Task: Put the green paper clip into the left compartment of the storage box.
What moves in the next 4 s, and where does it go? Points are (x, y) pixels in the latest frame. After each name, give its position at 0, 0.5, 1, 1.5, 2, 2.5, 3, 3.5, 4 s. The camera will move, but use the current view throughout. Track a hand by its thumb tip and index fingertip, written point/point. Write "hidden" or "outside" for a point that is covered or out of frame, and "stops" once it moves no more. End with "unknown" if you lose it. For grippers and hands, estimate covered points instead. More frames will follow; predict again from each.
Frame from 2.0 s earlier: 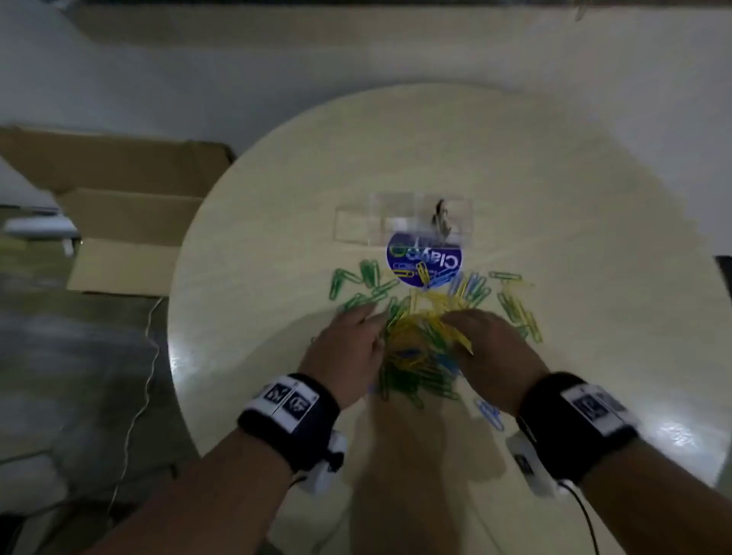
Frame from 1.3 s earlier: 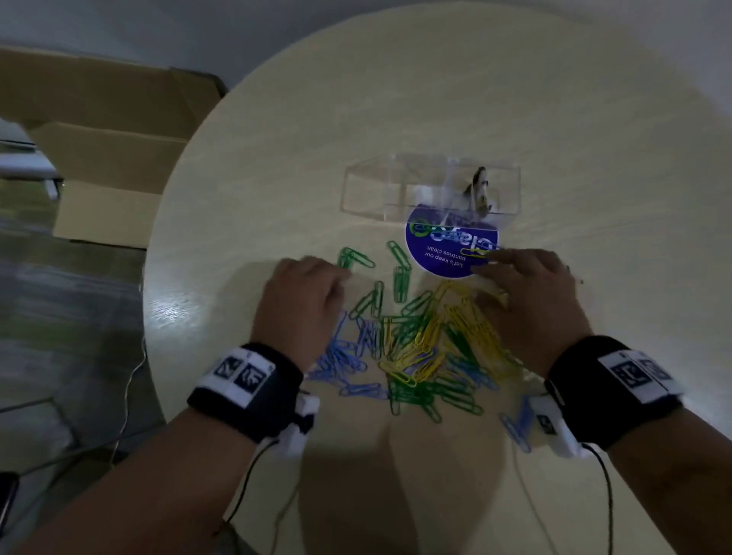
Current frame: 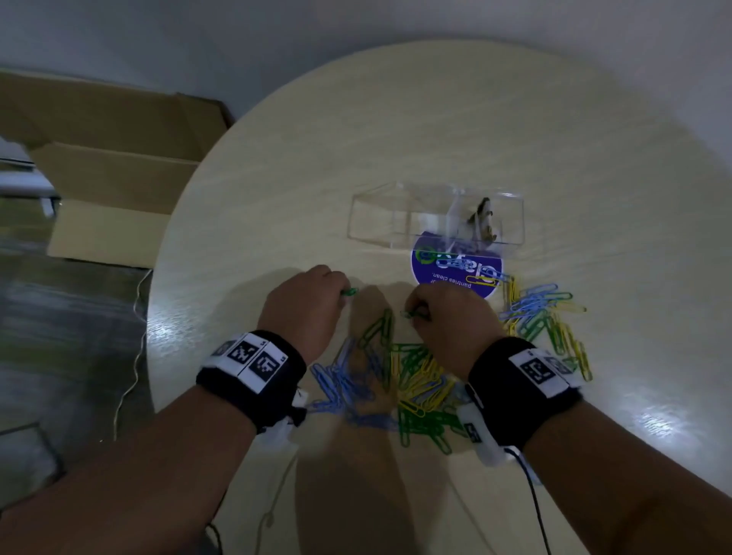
green paper clip: (349, 292) (409, 217) hidden hidden hidden hidden hidden hidden hidden
green paper clip: hidden hidden (385, 328) (385, 328) (385, 328) (366, 314) (356, 318) (356, 317) (413, 225)
green paper clip: hidden hidden (409, 349) (409, 349) (409, 349) (409, 349) (402, 345) (393, 290) (393, 290)
left hand: (346, 295)/(346, 291) (393, 206)/(394, 204) (366, 437)/(374, 383) (344, 332)/(329, 331) (348, 309)/(351, 305) (358, 317)/(361, 312) (348, 324)/(350, 312) (353, 317)/(351, 312) (412, 206)/(395, 196)
right hand: (415, 318)/(407, 311) (454, 217)/(453, 208) (419, 456)/(416, 385) (463, 334)/(454, 315) (454, 343)/(447, 331) (426, 369)/(417, 340) (429, 361)/(421, 349) (437, 347)/(442, 342) (449, 210)/(450, 217)

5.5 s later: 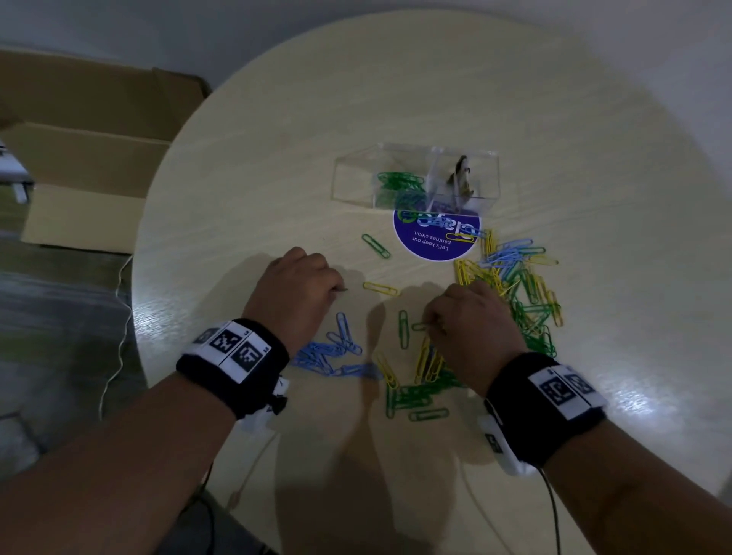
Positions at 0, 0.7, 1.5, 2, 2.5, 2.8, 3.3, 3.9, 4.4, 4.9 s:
green paper clip: (376, 246) (374, 266) hidden hidden hidden hidden hidden hidden hidden hidden
left hand: (333, 295)/(335, 292) (361, 269)/(373, 263) (373, 341)/(384, 328) (394, 160)/(382, 148) (419, 412)/(439, 380) (395, 364)/(401, 337) (364, 397)/(367, 357) (391, 377)/(416, 359) (377, 389)/(365, 392) (403, 357)/(404, 352)
right hand: (435, 326)/(432, 331) (519, 316)/(509, 286) (473, 299)/(473, 296) (431, 172)/(436, 170) (483, 405)/(477, 363) (460, 377)/(459, 323) (459, 451)/(451, 385) (484, 366)/(458, 338) (466, 385)/(476, 387) (467, 362)/(472, 365)

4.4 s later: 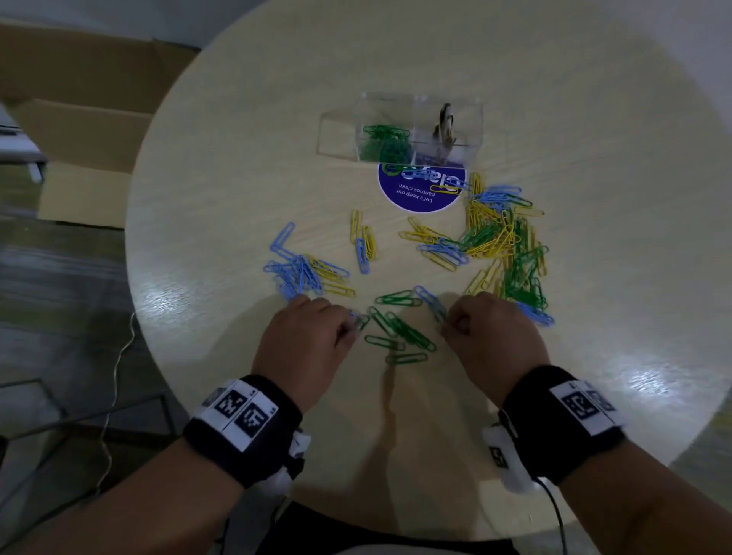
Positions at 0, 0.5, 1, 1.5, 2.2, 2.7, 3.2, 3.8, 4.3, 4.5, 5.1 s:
green paper clip: (395, 298) (395, 298) (395, 298) (395, 298) (395, 298) (395, 298) (395, 298) (400, 308) (373, 347) (377, 346) hidden
left hand: (355, 332)/(345, 336) (381, 302)/(383, 298) (371, 322)/(369, 306) (352, 338)/(349, 330) (363, 107)/(357, 116) (364, 264)/(375, 256) (391, 356)/(397, 336) (392, 317)/(391, 312) (365, 359)/(369, 352) (364, 363)/(367, 355) (403, 368)/(408, 362)
right hand: (444, 330)/(454, 332) (444, 308)/(449, 310) (430, 329)/(429, 313) (439, 354)/(436, 343) (425, 121)/(426, 130) (463, 284)/(456, 268) (461, 390)/(447, 343) (510, 311)/(513, 300) (510, 310)/(508, 299) (519, 299)/(518, 291) (503, 272)/(507, 264)

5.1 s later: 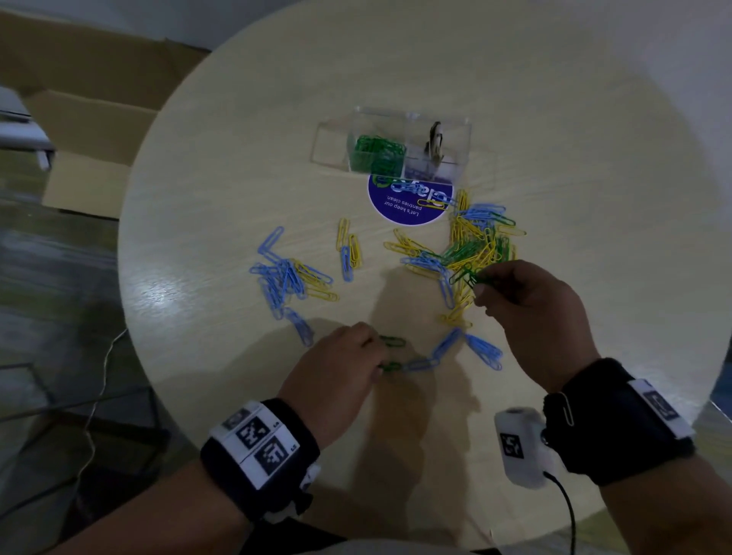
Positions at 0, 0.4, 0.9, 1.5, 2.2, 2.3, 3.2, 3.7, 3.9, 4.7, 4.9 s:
green paper clip: (391, 366) (377, 254) (360, 125) hidden hidden hidden hidden hidden hidden hidden hidden
left hand: (376, 375)/(381, 369) (362, 356)/(372, 344) (362, 123)/(357, 114) (422, 288)/(455, 264) (367, 232)/(389, 227) (354, 222)/(384, 213) (362, 223)/(367, 217) (364, 211)/(355, 204) (358, 237)/(352, 229) (341, 303)/(341, 297) (335, 311)/(332, 306)
right hand: (476, 288)/(480, 281) (454, 235)/(455, 225) (401, 126)/(407, 117) (440, 344)/(446, 299) (464, 293)/(458, 271) (468, 288)/(466, 264) (446, 279)/(446, 280) (431, 259)/(434, 259) (432, 255)/(436, 249) (399, 358)/(390, 350) (403, 356)/(395, 349)

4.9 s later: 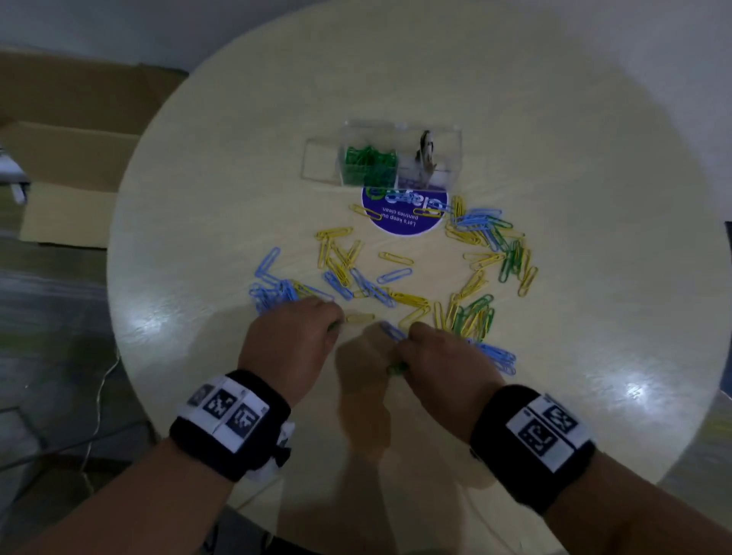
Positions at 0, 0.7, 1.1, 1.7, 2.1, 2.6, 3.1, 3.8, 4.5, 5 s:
green paper clip: (397, 368) (412, 154) hidden hidden hidden hidden hidden hidden hidden hidden
green paper clip: hidden hidden hidden hidden hidden (503, 218) (503, 218) (489, 232) (483, 283) (506, 293)
green paper clip: hidden hidden hidden hidden hidden hidden (486, 271) (486, 271) (428, 312) (412, 300)
left hand: (341, 332)/(337, 327) (335, 146)/(333, 146) (340, 127)/(344, 125) (388, 340)/(396, 295) (466, 266)/(503, 237) (426, 257)/(440, 248) (446, 256)/(480, 235) (406, 257)/(406, 254) (407, 325)/(418, 316) (415, 372)/(438, 358)
right hand: (414, 372)/(405, 365) (407, 169)/(420, 159) (425, 136)/(426, 137) (437, 387)/(436, 329) (530, 299)/(517, 263) (541, 271)/(536, 255) (508, 307)/(489, 291) (494, 239)/(486, 231) (494, 289)/(488, 283) (507, 302)/(507, 297)

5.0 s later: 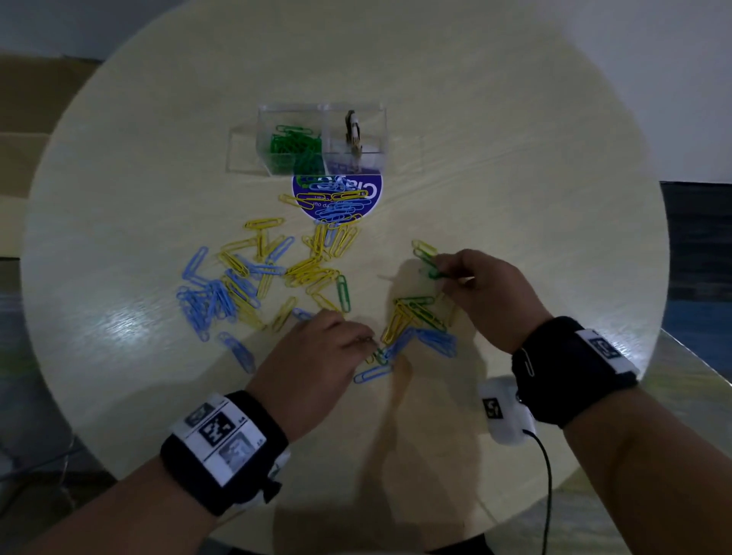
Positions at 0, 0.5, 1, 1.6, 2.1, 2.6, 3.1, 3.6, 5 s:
green paper clip: (438, 275) (460, 298) (427, 255) (382, 195) hidden hidden hidden hidden hidden
green paper clip: (427, 259) (427, 259) (427, 259) (427, 259) (427, 259) (427, 259) (432, 254) (429, 284) hidden
green paper clip: (379, 352) (379, 352) (379, 352) (379, 352) (379, 352) (379, 352) (379, 352) (326, 360) (264, 365)
left hand: (353, 363)/(376, 346) (334, 345)/(338, 341) (337, 298)/(336, 294) (279, 201)/(275, 197) (246, 131)/(253, 125) (366, 348)/(397, 320) (321, 321)/(341, 304) (327, 351)/(333, 339) (273, 368)/(283, 356)
right hand: (442, 283)/(442, 278) (466, 311)/(464, 301) (433, 306)/(435, 299) (398, 226)/(412, 216) (321, 127)/(329, 115) (429, 391)/(435, 335) (454, 273)/(449, 267) (443, 292)/(438, 285) (382, 366)/(371, 360)

